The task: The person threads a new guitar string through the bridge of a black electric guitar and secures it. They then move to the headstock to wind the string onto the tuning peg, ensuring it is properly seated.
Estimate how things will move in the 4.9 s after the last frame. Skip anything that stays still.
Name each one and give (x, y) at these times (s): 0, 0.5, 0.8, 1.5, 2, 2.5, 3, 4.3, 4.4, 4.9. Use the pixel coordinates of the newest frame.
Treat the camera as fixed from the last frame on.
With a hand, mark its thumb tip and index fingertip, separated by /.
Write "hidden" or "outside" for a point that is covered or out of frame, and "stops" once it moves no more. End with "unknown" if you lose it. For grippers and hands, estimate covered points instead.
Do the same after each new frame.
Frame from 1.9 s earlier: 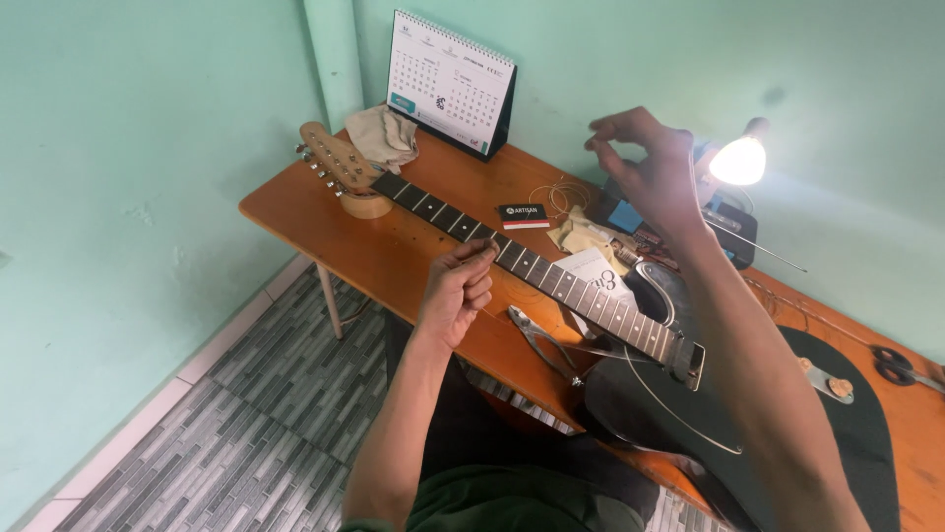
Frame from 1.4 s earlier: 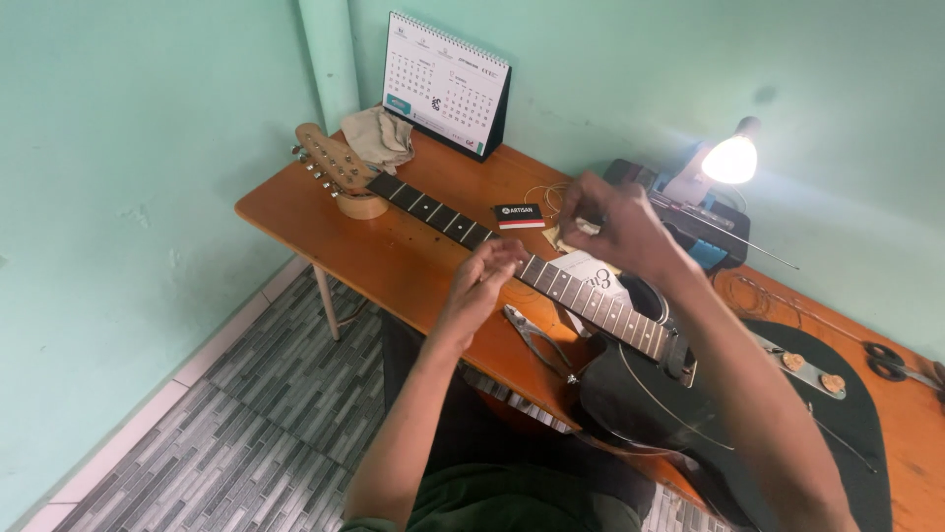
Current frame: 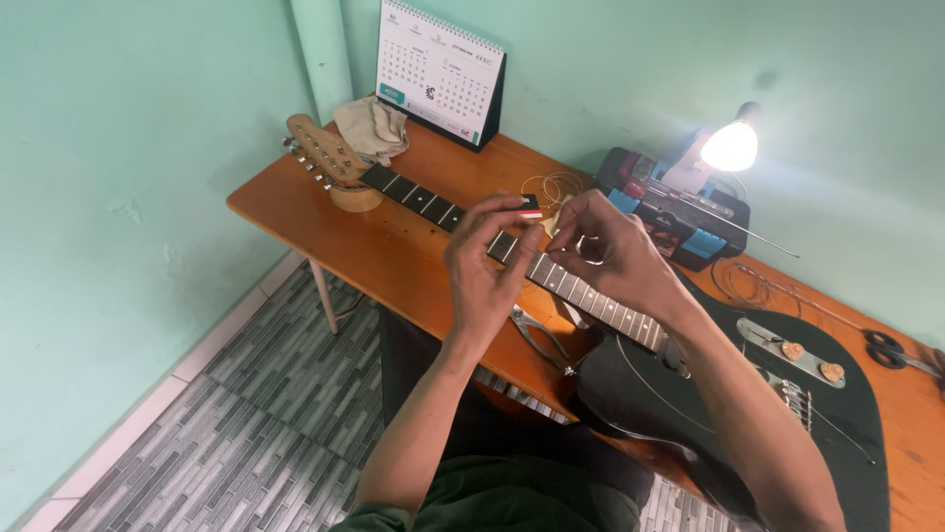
silver metal pliers: (536, 331) (536, 331) (536, 331) (536, 331) (524, 314) (520, 311) (663, 309) (665, 386) stops
thin metal guitar string: (546, 244) (550, 240) (548, 249) (561, 255) (537, 292) (532, 281) (559, 292) (656, 366) (657, 366) (659, 357)
left hand: (537, 222)/(534, 226) (528, 234)/(539, 237) (533, 246)/(546, 246) (553, 255)/(555, 250) (534, 294)/(536, 296) (527, 281)/(531, 283) (532, 277)/(540, 276) (646, 386)/(646, 394) (644, 385)/(649, 396) (661, 385)/(665, 385)
right hand: (554, 262)/(558, 229) (565, 246)/(564, 230) (554, 258)/(555, 248) (584, 263)/(589, 248) (516, 340)/(530, 311) (503, 328)/(516, 311) (643, 349)/(618, 303) (647, 360)/(623, 349) (650, 361)/(625, 351) (645, 361)/(620, 369)

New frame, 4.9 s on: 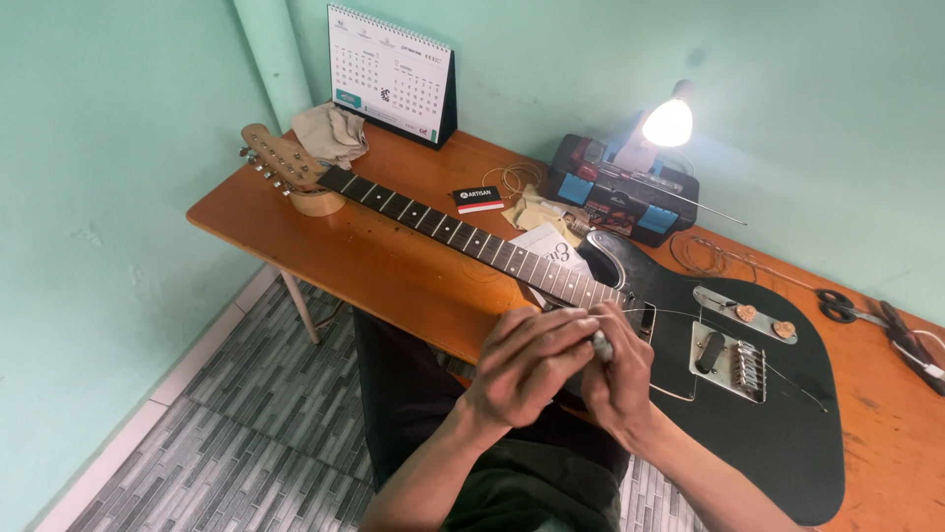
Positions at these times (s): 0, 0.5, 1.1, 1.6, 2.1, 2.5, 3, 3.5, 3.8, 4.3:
silver metal pliers: (602, 346) (607, 330) (635, 313) (620, 317) (605, 323) (607, 344) (604, 350) (613, 348) (615, 344) (617, 352)
thin metal guitar string: (600, 325) (592, 316) (594, 310) (584, 300) (585, 315) (591, 342) (594, 354) (596, 342) (595, 333) (590, 340)
left hand: (592, 347)/(597, 347) (586, 318)/(590, 310) (581, 345)/(586, 310) (557, 298)/(576, 292) (572, 330)/(581, 355) (584, 350)/(589, 378) (596, 362)/(598, 390) (585, 346)/(611, 371) (587, 344)/(597, 343) (586, 343)/(593, 344)
right hand: (595, 333)/(571, 343) (596, 350)/(580, 360) (616, 357)/(596, 349) (618, 371)/(587, 331) (629, 343)/(602, 327) (609, 352)/(586, 344) (606, 354)/(582, 356) (596, 347)/(597, 374) (599, 346)/(594, 371) (657, 355)/(622, 339)

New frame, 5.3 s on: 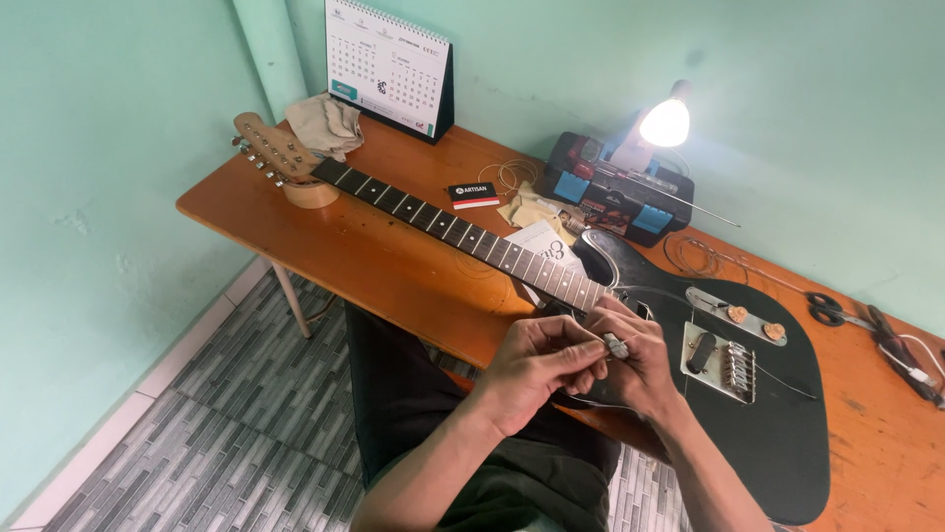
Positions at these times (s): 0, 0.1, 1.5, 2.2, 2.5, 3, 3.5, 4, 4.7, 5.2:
silver metal pliers: (617, 349) (619, 347) (439, 276) (438, 266) (562, 250) (608, 325) (586, 298) (585, 301) (593, 302) (648, 366)
thin metal guitar string: (602, 341) (603, 341) (466, 290) (563, 331) (510, 295) (517, 280) (535, 294) (541, 302) (559, 307) (548, 298)
left hand: (605, 348)/(607, 348) (603, 347)/(602, 343) (460, 296)/(466, 289) (555, 329)/(565, 328) (503, 300)/(511, 299) (511, 288)/(518, 286) (526, 296)/(538, 297) (532, 302)/(541, 299) (547, 311)/(555, 311) (535, 300)/(541, 299)
right hand: (587, 339)/(591, 359) (589, 338)/(599, 365) (447, 298)/(448, 296) (442, 262)/(420, 263) (556, 243)/(565, 217) (588, 308)/(611, 277) (625, 271)/(591, 262) (620, 271)/(592, 271) (598, 306)/(577, 289) (634, 380)/(605, 355)

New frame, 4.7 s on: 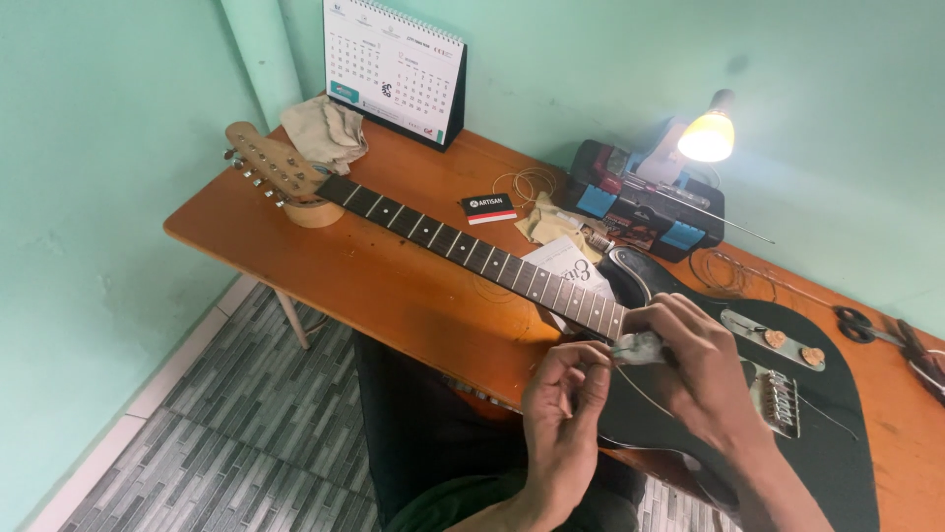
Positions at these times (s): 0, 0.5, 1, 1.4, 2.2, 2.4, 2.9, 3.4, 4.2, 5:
silver metal pliers: (645, 349) (706, 418) (752, 414) (718, 356) (814, 417) (682, 429) (700, 367) (662, 395) (647, 391) (780, 374)
thin metal guitar string: (611, 358) (602, 351) (618, 359) (640, 353) (596, 352) (610, 352) (629, 342) (627, 349) (601, 371) (434, 303)
left hand: (605, 370)/(611, 367) (587, 355)/(591, 350) (608, 366)/(608, 353) (604, 371)/(622, 355) (574, 345)/(593, 354) (583, 355)/(603, 351) (549, 329)/(611, 314) (602, 362)/(615, 319) (581, 372)/(596, 394) (392, 306)/(402, 310)
right hand: (650, 352)/(627, 333) (688, 432)/(657, 405) (684, 407)/(681, 345) (662, 360)/(647, 364) (708, 372)/(716, 367) (607, 412)/(605, 395) (650, 347)/(630, 320) (610, 368)/(615, 358) (610, 380)/(602, 360) (747, 380)/(737, 360)

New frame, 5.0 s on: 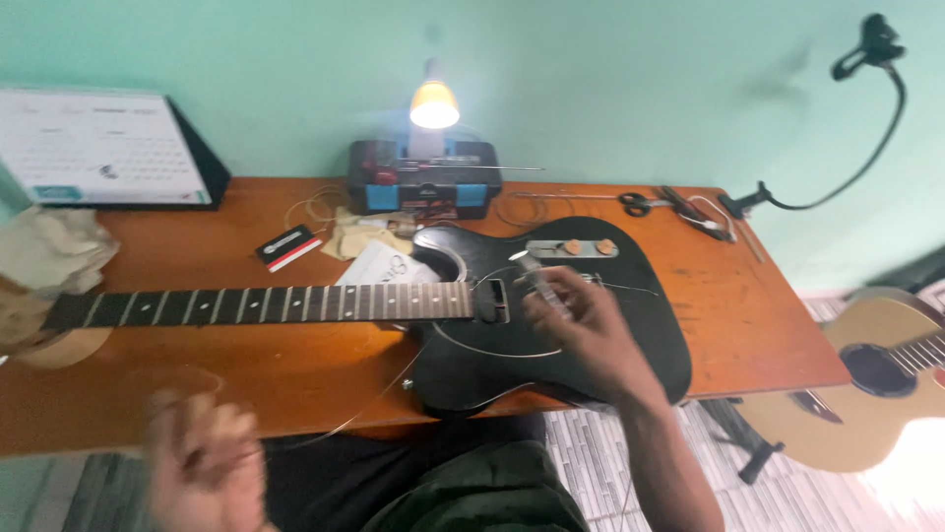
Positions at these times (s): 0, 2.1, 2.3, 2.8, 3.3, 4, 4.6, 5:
silver metal pliers: (545, 290) (338, 350) stops
thin metal guitar string: (222, 384) (469, 272) (547, 272) (530, 270) (518, 271) (611, 277) (573, 268) (606, 270)
left hand: (170, 413)/(178, 412) (4, 316)/(30, 317) (260, 259)/(251, 263) (435, 257)/(434, 231) (267, 237)/(287, 259) (534, 272)/(538, 284) (543, 282)/(541, 278) (540, 275)/(539, 278)
right hand: (531, 305)/(522, 291) (680, 298)/(674, 293) (806, 357)/(805, 357) (592, 288)/(588, 271) (589, 274)/(593, 276) (708, 296)/(736, 288) (593, 276)/(597, 279) (647, 251)/(662, 259)

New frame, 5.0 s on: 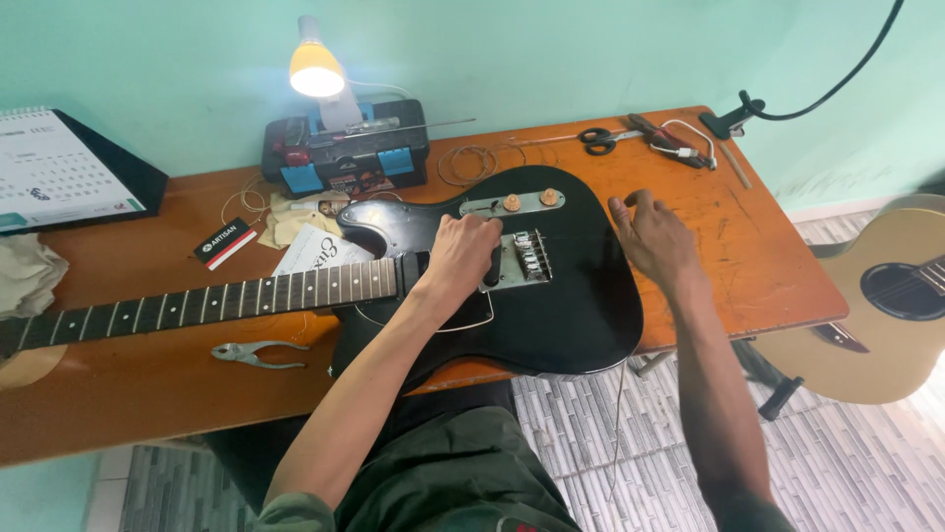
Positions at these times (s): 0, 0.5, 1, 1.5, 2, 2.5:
thin metal guitar string: (561, 229) (530, 232) (516, 231) (512, 230) (513, 233) (542, 234)
left hand: (491, 243)/(491, 247) (516, 245)/(511, 242) (476, 213)/(478, 223) (469, 233)/(477, 222) (463, 219)/(476, 225) (432, 213)/(433, 237)
right hand: (600, 203)/(626, 209) (537, 226)/(542, 229) (550, 235)/(548, 235) (549, 232)/(550, 235) (551, 230)/(549, 232) (615, 228)/(620, 225)

